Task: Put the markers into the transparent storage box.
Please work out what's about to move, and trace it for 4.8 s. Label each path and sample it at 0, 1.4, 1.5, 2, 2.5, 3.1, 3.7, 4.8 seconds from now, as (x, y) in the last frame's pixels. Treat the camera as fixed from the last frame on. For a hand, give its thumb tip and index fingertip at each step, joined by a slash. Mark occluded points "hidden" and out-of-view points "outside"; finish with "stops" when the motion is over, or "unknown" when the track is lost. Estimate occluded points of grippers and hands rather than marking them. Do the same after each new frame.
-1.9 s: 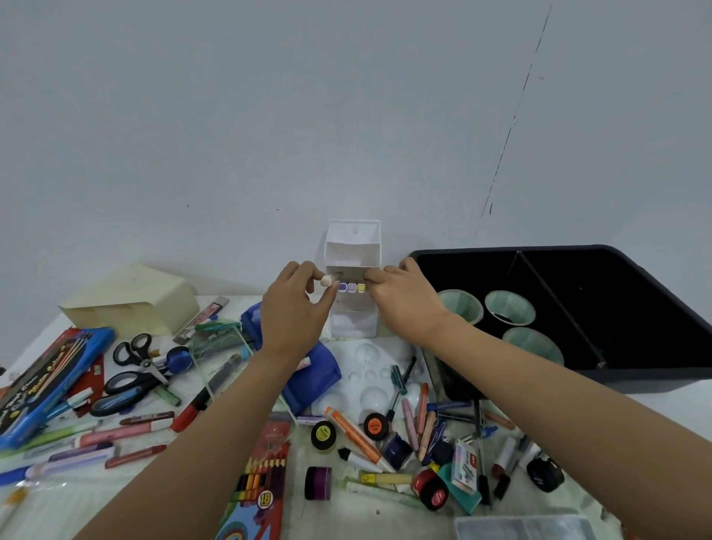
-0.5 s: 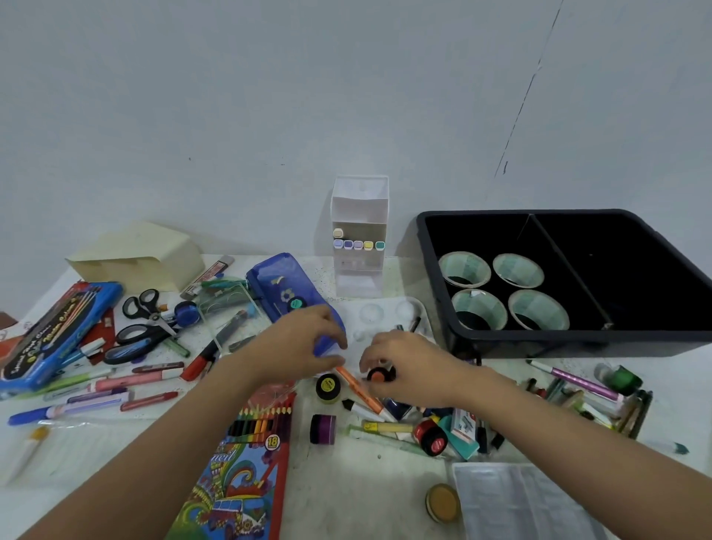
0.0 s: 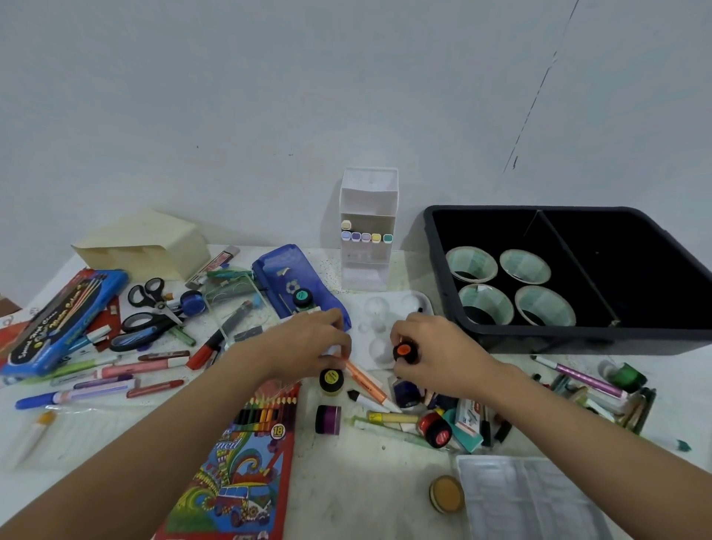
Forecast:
orange marker: (365, 382) (347, 208) (348, 207) (350, 211) (358, 227) hidden hidden (356, 226)
left hand: (347, 361)/(348, 354) (352, 214)/(342, 204) (352, 211)/(343, 202) (342, 205)/(330, 206) (375, 225)/(349, 231) (364, 217)/(364, 228) (359, 219)/(355, 230) (101, 307)/(101, 325)
right hand: (396, 364)/(399, 353) (409, 245)/(394, 210) (410, 244)/(394, 210) (405, 245)/(393, 210) (406, 246)/(390, 213) (403, 247)/(391, 209) (403, 251)/(390, 210) (141, 330)/(148, 340)

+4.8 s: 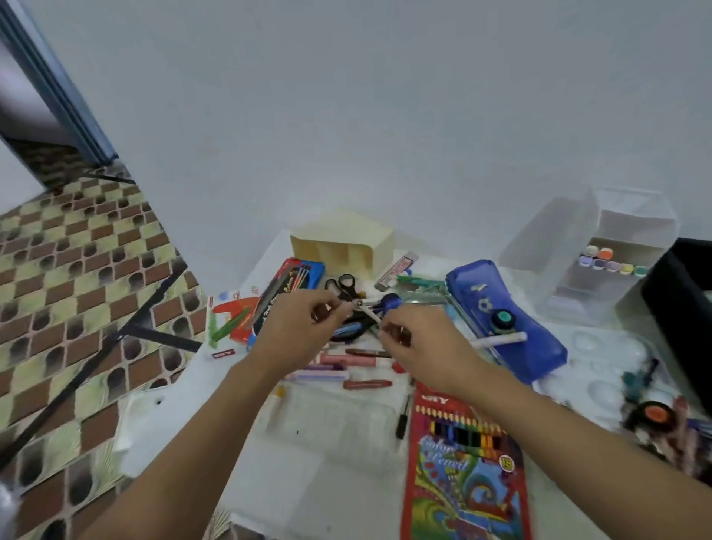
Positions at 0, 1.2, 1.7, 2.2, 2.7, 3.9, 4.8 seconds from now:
light green marker: hidden hidden (425, 294) (581, 299) (638, 262) (623, 260) (630, 257)
coral pink marker: (354, 361) (379, 309) (488, 283) (702, 283) outside (648, 267) (630, 261)
left hand: (350, 302)/(345, 318) (339, 345)/(331, 342) (432, 241)/(431, 250) (599, 293)/(617, 281) (613, 270)/(666, 253) (648, 267)/(647, 261) (629, 261)/(634, 252)
right hand: (379, 330)/(388, 341) (393, 330)/(379, 310) (479, 272)/(489, 285) (687, 273)/(695, 291) outside (637, 268)/(637, 261) (641, 262)/(634, 264)

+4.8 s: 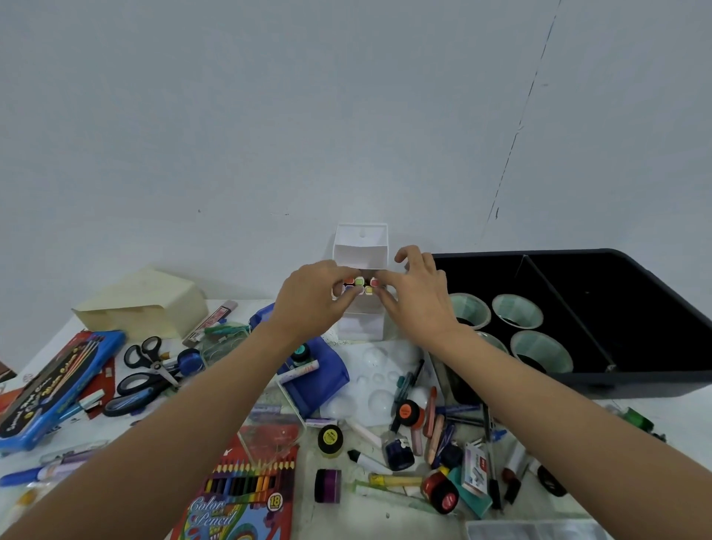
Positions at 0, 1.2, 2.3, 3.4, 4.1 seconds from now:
clear plastic box: (270, 429) (270, 429) (275, 398) (286, 355) (286, 355)
blue paint jar: (189, 362) (189, 362) (189, 362) (72, 355) (131, 381)
left hand: (360, 284)/(364, 277) (340, 303)/(332, 295) (189, 389)/(196, 376) (71, 335)/(79, 355) (130, 358)/(142, 383)
right hand: (378, 283)/(379, 285) (379, 315)/(377, 293) (288, 377)/(274, 363) (209, 372)/(207, 367) (196, 416)/(207, 408)

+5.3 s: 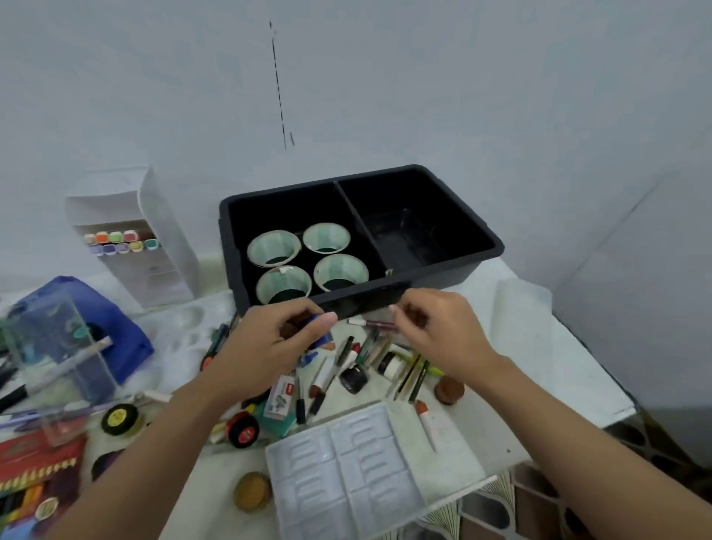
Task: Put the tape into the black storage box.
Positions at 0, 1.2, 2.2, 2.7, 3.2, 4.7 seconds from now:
blue paint jar: (315, 333) (487, 294) (481, 338) (475, 338) (481, 335) (473, 337)
green paint jar: hidden hidden (458, 305) (458, 305) (458, 305) (492, 330)
clear plastic paint tray: (521, 323) (585, 321) (563, 317) (557, 329) (575, 325) (601, 306)
left hand: (331, 315)/(328, 334) (485, 287)/(476, 299) (494, 345)/(473, 313) (475, 345)/(469, 321) (483, 339)/(461, 309) (474, 340)/(457, 317)
right hand: (394, 306)/(408, 321) (542, 354)/(505, 326) (515, 354)/(498, 346) (518, 362)/(499, 345) (489, 328)/(495, 332) (484, 343)/(468, 329)

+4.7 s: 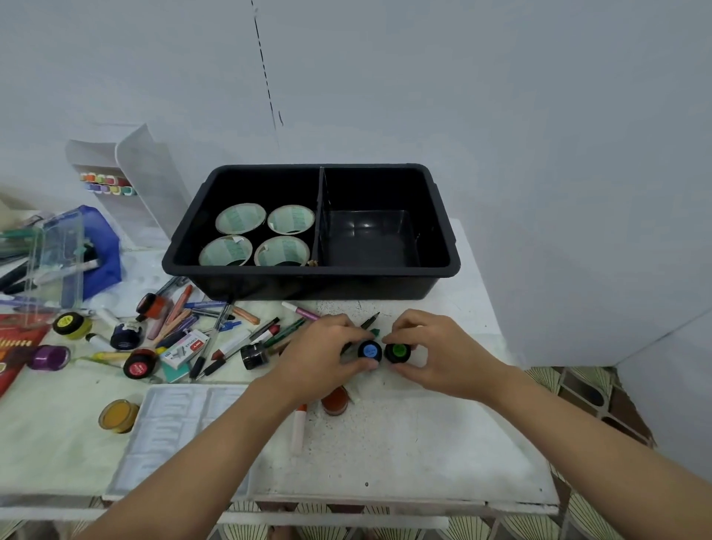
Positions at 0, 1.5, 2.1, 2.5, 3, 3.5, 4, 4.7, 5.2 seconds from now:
green paint jar: (397, 352) hidden hidden hidden hidden hidden hidden (322, 332) (322, 332)
magenta marker: (301, 312) (302, 311) (343, 308) (357, 337) (351, 323) (277, 294) (100, 234) (60, 163) (82, 165)
neon yellow-green marker: (334, 372) (334, 372) (334, 372) (332, 365) (287, 331) (196, 285) (31, 247) outside outside
left hand: (379, 357)/(379, 330) (279, 340)/(279, 338) (315, 344)/(328, 341) (322, 357)/(328, 339) (288, 336)/(282, 322) (185, 275)/(177, 273) outside/(12, 214) outside outside
right hand: (389, 364)/(379, 344) (315, 324)/(321, 329) (348, 311)/(343, 308) (359, 331)/(357, 326) (349, 316)/(351, 313) (271, 293)/(261, 280) (95, 221)/(98, 207) (63, 165)/(69, 159) (71, 165)/(86, 164)

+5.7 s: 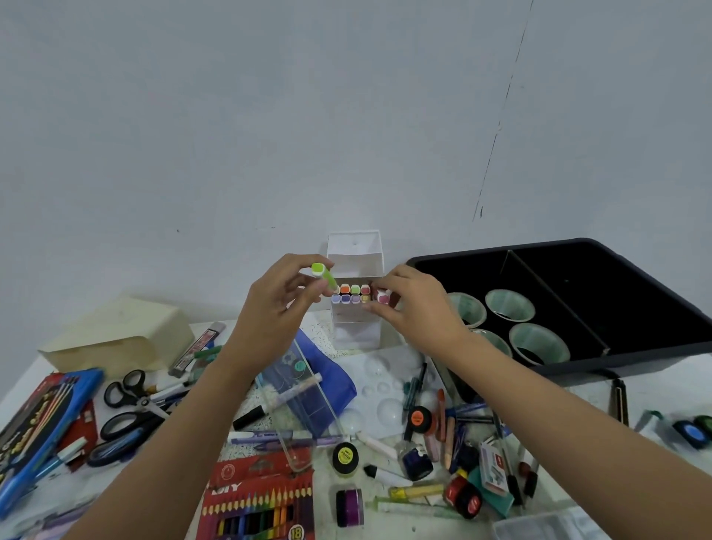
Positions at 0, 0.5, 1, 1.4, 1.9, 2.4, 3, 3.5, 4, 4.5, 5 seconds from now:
neon yellow-green marker: (326, 277) (329, 287) (334, 285) (335, 281) (346, 277) (361, 282) (368, 281) (375, 281) stops
left hand: (321, 280)/(330, 268) (333, 293)/(340, 278) (339, 293)/(341, 276) (350, 281)/(328, 281) (360, 277)/(348, 273) (380, 287)/(365, 280) (344, 298)/(338, 273) (334, 279)/(349, 275) (334, 276)/(351, 278) (335, 274)/(350, 279) (327, 284)/(349, 276)
right hand: (364, 302)/(372, 288) (363, 299)/(379, 296) (370, 297)/(373, 290) (384, 290)/(384, 276) (387, 294)/(373, 273) (396, 292)/(374, 278) (395, 301)/(374, 271) (383, 286)/(380, 275) (376, 285)/(384, 281) (368, 277)/(372, 279) (370, 279)/(371, 266)

